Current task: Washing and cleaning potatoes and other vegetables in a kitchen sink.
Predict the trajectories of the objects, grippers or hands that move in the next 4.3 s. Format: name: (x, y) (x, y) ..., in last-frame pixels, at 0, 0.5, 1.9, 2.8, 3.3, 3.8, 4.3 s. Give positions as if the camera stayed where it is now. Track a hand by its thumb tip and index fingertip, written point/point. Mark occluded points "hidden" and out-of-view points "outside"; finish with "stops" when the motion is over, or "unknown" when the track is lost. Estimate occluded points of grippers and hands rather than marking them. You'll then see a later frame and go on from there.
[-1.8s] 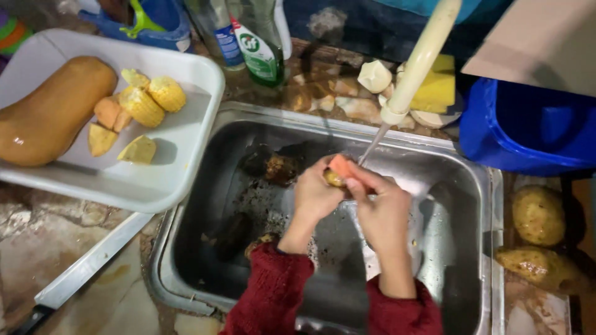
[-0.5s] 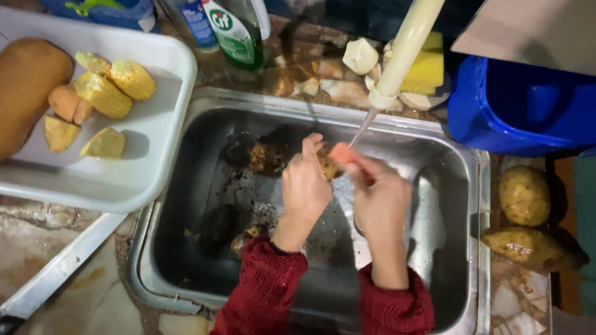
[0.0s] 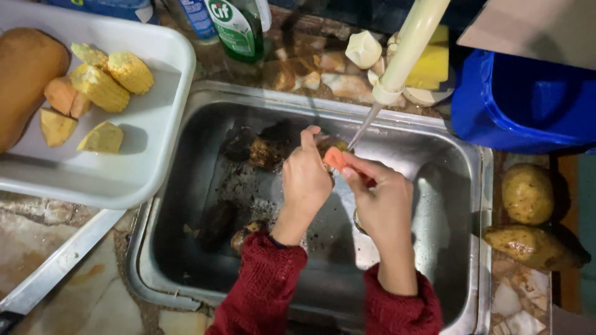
small orange scrub brush: (335, 159) (334, 157) (350, 176) (350, 176) hidden hidden hidden
left hand: (325, 161)/(315, 131) (349, 170)/(328, 135) (350, 153)/(336, 131) (334, 138)/(336, 151) (323, 148)/(347, 153) (320, 144)/(337, 157) (331, 135)/(349, 146)
right hand: (344, 171)/(350, 155) (349, 165)/(354, 149) (376, 158)/(369, 154) (347, 114)/(348, 128) (354, 142)/(348, 125) (349, 141)/(341, 128) (348, 124)/(345, 129)

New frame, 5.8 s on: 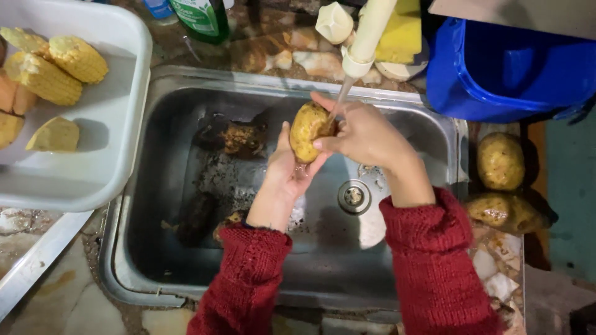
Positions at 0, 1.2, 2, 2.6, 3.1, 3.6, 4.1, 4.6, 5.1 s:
yellow potato: (311, 131) (305, 133) (308, 135) (306, 135) (306, 132) (306, 132) (322, 129) (355, 161) (508, 249)
left hand: (286, 123)/(312, 121) (278, 116)/(309, 126) (279, 113)/(308, 123) (278, 113)/(308, 125) (277, 112)/(307, 124) (277, 111)/(306, 124) (302, 111)/(326, 126) (333, 144)/(324, 139) (304, 150)/(304, 148)
right hand: (319, 145)/(314, 97) (329, 121)/(321, 111) (330, 117)/(325, 111) (328, 115)/(324, 109) (325, 120)/(324, 110) (325, 124)/(323, 110) (341, 94)/(324, 105) (347, 177)/(359, 155) (495, 258)/(523, 239)

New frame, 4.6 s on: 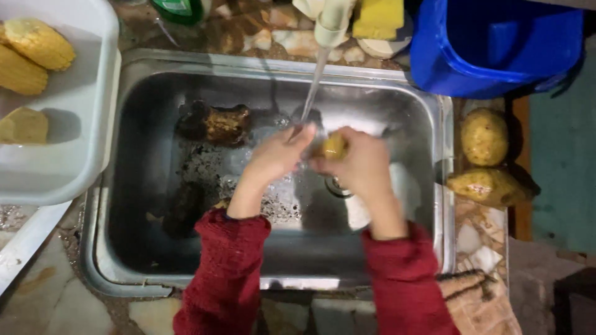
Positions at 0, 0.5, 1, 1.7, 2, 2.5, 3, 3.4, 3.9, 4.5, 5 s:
yellow potato: (333, 148) (484, 229) (476, 224) (483, 231) stops
small muddy potato: (221, 206) (221, 206) (221, 206) (242, 207) (288, 129) (294, 126) (290, 122) (297, 116) (291, 112) (282, 116) (280, 123)
left hand: (310, 131)/(303, 126) (282, 138)/(283, 137) (240, 138)/(226, 134) (254, 209)/(237, 186) (287, 109)/(287, 122) (291, 105)/(291, 108) (291, 100)/(289, 101) (277, 105)/(298, 104) (285, 107)/(284, 102) (277, 111)/(264, 103) (273, 113)/(255, 101)
right hand: (325, 164)/(337, 141) (471, 239)/(499, 219) (456, 238)/(495, 214) (323, 161)/(322, 150) (308, 120)/(292, 132) (374, 134)/(365, 134) (358, 163)/(349, 167) (300, 109)/(301, 103) (297, 101)/(287, 113) (291, 110)/(291, 124) (282, 114)/(285, 115)

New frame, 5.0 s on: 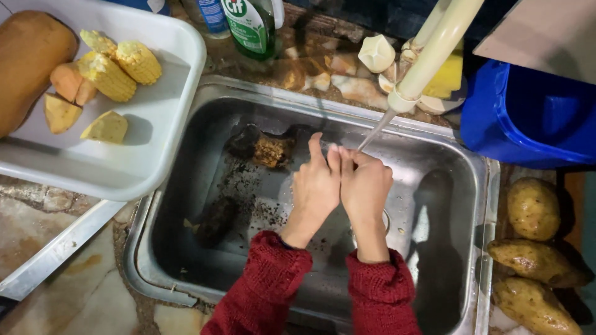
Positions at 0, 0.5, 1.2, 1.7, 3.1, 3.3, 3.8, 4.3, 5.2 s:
small orange scrub brush: hidden hidden hidden hidden (324, 154) (321, 150) (328, 156) (340, 154) (357, 154)
small muddy potato: (339, 158) (342, 166) (344, 166) (340, 163) (334, 181) (331, 180) (339, 179) (335, 172) (343, 168)
left hand: (335, 148)/(318, 133) (338, 149)/(329, 133) (336, 145)/(345, 143) (347, 157)/(342, 163) (322, 155)/(338, 149) (321, 157)/(336, 153) (331, 155)/(339, 156) (318, 148)/(339, 151) (319, 148)/(338, 150)
right hand: (344, 151)/(345, 151) (349, 148)/(340, 158) (356, 154)/(349, 151) (363, 153)/(357, 154) (326, 157)/(330, 148) (325, 153)/(328, 146) (335, 157)/(336, 147) (339, 161)/(340, 149) (351, 164)/(345, 157)

